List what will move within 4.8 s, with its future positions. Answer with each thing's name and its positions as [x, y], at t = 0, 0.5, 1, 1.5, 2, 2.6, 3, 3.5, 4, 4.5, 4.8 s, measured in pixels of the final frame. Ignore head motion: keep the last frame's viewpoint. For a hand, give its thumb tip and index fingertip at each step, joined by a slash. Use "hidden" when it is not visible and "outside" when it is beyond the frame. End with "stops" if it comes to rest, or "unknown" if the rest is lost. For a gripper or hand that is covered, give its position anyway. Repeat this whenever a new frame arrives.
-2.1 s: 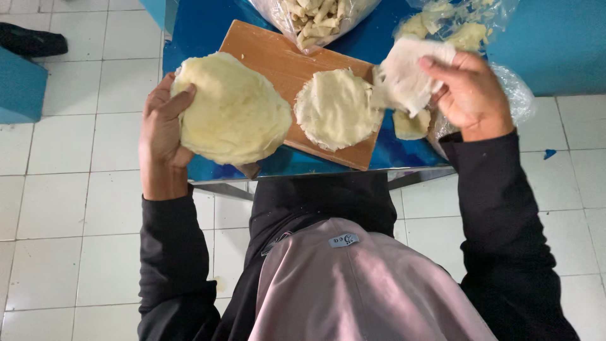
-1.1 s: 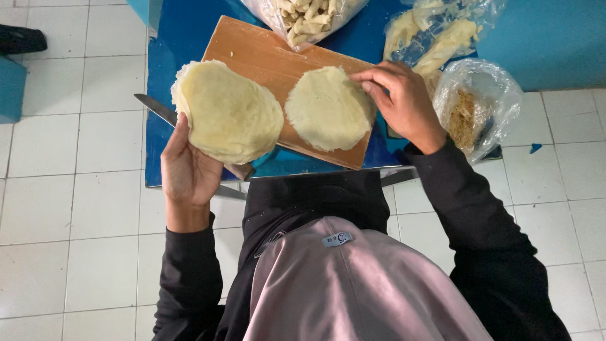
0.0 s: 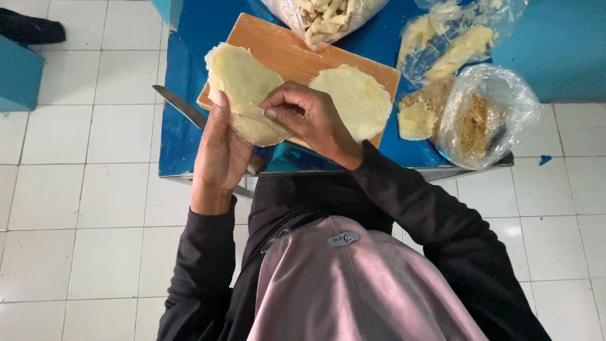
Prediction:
thick stack of round pastry wrappers: [246, 93] [250, 89] [258, 88] [259, 89] [257, 89] [258, 86] [253, 79] [226, 68] [217, 65] [223, 90] [229, 104]
thin round pastry wrapper: [258, 106] [265, 92] [269, 91] [270, 93] [281, 91] [292, 84] [294, 79] [289, 83] [294, 82] [405, 97] [393, 32]
left hand: [214, 97]/[240, 77] [252, 101]/[253, 82] [269, 105]/[261, 84] [251, 100]/[264, 82] [242, 101]/[252, 89] [246, 100]/[246, 76] [246, 103]/[238, 78] [210, 109]/[200, 87] [197, 107]/[192, 81] [183, 107]/[195, 77] [183, 111]/[205, 88]
right hand: [267, 114]/[263, 109] [288, 92]/[284, 96] [278, 87]/[273, 88] [275, 98]/[273, 102] [312, 80]/[286, 82] [311, 75]/[293, 64] [319, 75]/[295, 64] [327, 89]/[304, 79] [340, 91]/[315, 79] [441, 91]/[421, 78] [401, 65]/[391, 53]

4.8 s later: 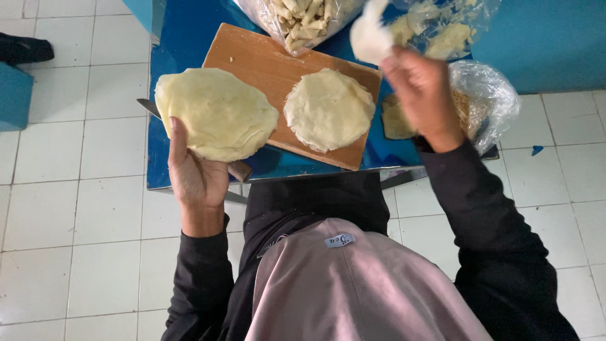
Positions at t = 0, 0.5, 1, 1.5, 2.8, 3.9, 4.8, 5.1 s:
thick stack of round pastry wrappers: [216, 113] [217, 117] [229, 117] [232, 112] [244, 124] [207, 129] [214, 123] [257, 103]
thin round pastry wrapper: [373, 34] [329, 109] [329, 109] [333, 107] [333, 107] [333, 107] hidden hidden
thin round pastry wrapper: hidden hidden hidden [244, 120] [283, 115] [397, 40] [329, 110] [328, 108]
left hand: [169, 123]/[191, 99] [166, 130]/[189, 102] [165, 130]/[203, 100] [200, 126]/[222, 100] [232, 144]/[225, 102] [178, 149]/[176, 116] [193, 142]/[189, 114] [237, 120]/[239, 97]
right hand: [383, 66]/[373, 55] [341, 141]/[320, 119] [309, 154]/[297, 120] [259, 124]/[258, 120] [311, 93]/[288, 89] [424, 24]/[410, 16] [328, 160]/[321, 137] [283, 157]/[279, 127]

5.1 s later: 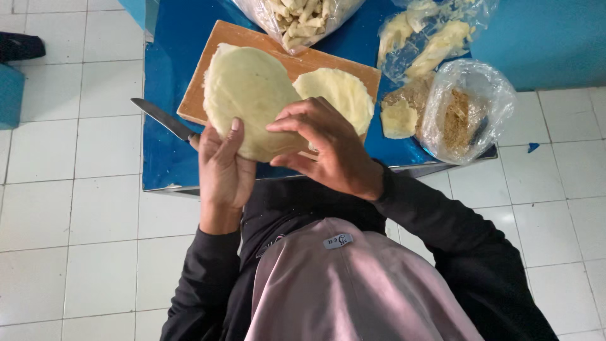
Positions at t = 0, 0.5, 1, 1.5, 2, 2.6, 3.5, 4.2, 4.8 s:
thick stack of round pastry wrappers: [254, 102] [270, 102] [275, 110] [263, 123] [214, 96] [228, 94] [223, 95] stops
thin round pastry wrapper: hidden [293, 106] [308, 106] [317, 112] [341, 54] [342, 94] [353, 112] [371, 171] [370, 169]
left hand: [234, 119]/[236, 96] [265, 115]/[262, 86] [273, 124]/[265, 91] [256, 123]/[250, 82] [193, 96]/[183, 62] [215, 87]/[189, 56] [315, 95]/[323, 104] [362, 172]/[366, 167] [337, 156]/[344, 157]
right hand: [281, 157]/[277, 127] [315, 95]/[302, 101] [331, 68]/[321, 80] [310, 106]/[300, 93] [368, 38]/[357, 36] [368, 66]/[348, 71] [379, 84]/[371, 79] [371, 174]/[379, 158] [397, 156]/[393, 154]

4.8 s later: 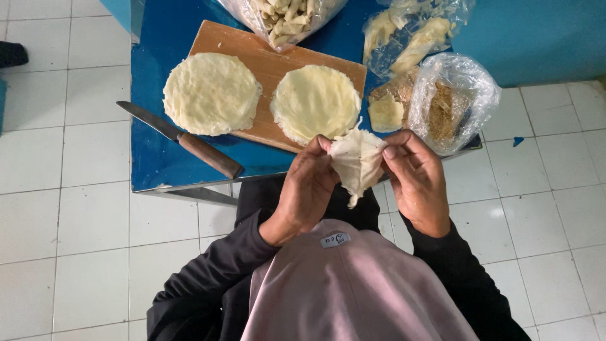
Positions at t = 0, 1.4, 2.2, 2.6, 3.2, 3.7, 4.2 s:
thin round pastry wrapper: [360, 163] [319, 108] [316, 108] [311, 99] [311, 102] [326, 90] [321, 97]
left hand: [327, 151]/[334, 152] [324, 87]/[301, 79] [295, 102]/[290, 85] [278, 95]/[279, 84] [317, 91]/[294, 81] [266, 94]/[264, 80] [301, 86]/[282, 78]
right hand: [386, 149]/[382, 147] [330, 73]/[337, 73] [313, 82]/[325, 80] [323, 63]/[329, 68] [312, 82]/[315, 72] [342, 50]/[347, 49] [315, 67]/[324, 68]

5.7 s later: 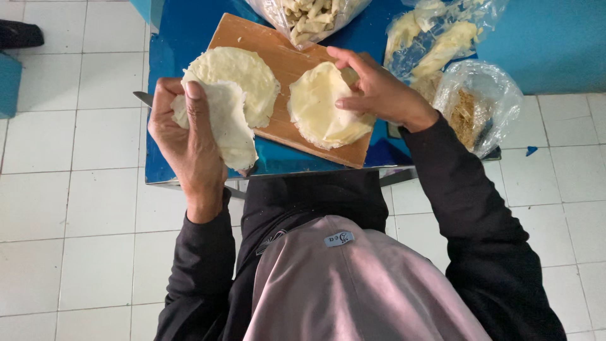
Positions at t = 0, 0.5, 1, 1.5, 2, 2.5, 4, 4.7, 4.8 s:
thin round pastry wrapper: [225, 123] [231, 123] [328, 108] [357, 70] [400, 67] [388, 102] [331, 100] [330, 105] [332, 106]
left hand: [194, 83]/[203, 103] [207, 83]/[213, 98] [321, 84]/[327, 63] [321, 54]/[321, 49] [356, 113]/[371, 96] [354, 88]/[356, 89] [347, 138]/[351, 110] [354, 176]/[366, 132] [345, 164]/[347, 122]
right hand: [337, 104]/[330, 55] [359, 117]/[344, 80] [345, 88]/[346, 84] [395, 50]/[390, 42] [416, 55]/[417, 35] [412, 49]/[409, 66] [355, 77]/[352, 53] [327, 107]/[303, 79] [318, 97]/[301, 71]

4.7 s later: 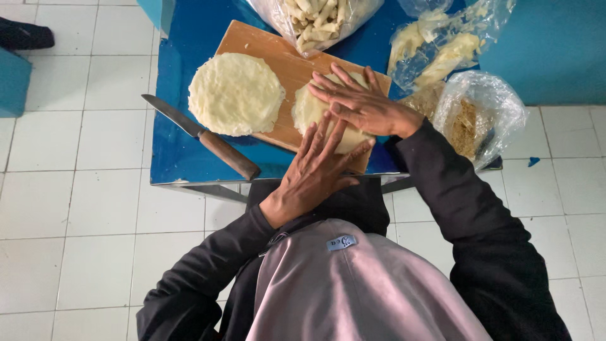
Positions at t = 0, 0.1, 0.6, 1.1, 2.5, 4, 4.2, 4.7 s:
thick stack of round pastry wrappers: [236, 94] [236, 94] [234, 93] [231, 77] [265, 117] [243, 90] stops
thin round pastry wrapper: hidden hidden hidden hidden [281, 119] [317, 84] [331, 72] [377, 43]
left hand: [356, 182]/[368, 139] [347, 171]/[350, 129] [219, 86]/[185, 49] [217, 79]/[213, 62] [264, 137]/[249, 113] [194, 80]/[206, 77] [199, 72]/[213, 68] [210, 64]/[197, 55]
right hand: [330, 114]/[308, 86] [322, 103]/[306, 77] [250, 77]/[247, 47] [251, 48]/[249, 19] [282, 123]/[280, 113] [367, 70]/[365, 70] [388, 54]/[385, 58] [424, 12]/[425, 21]

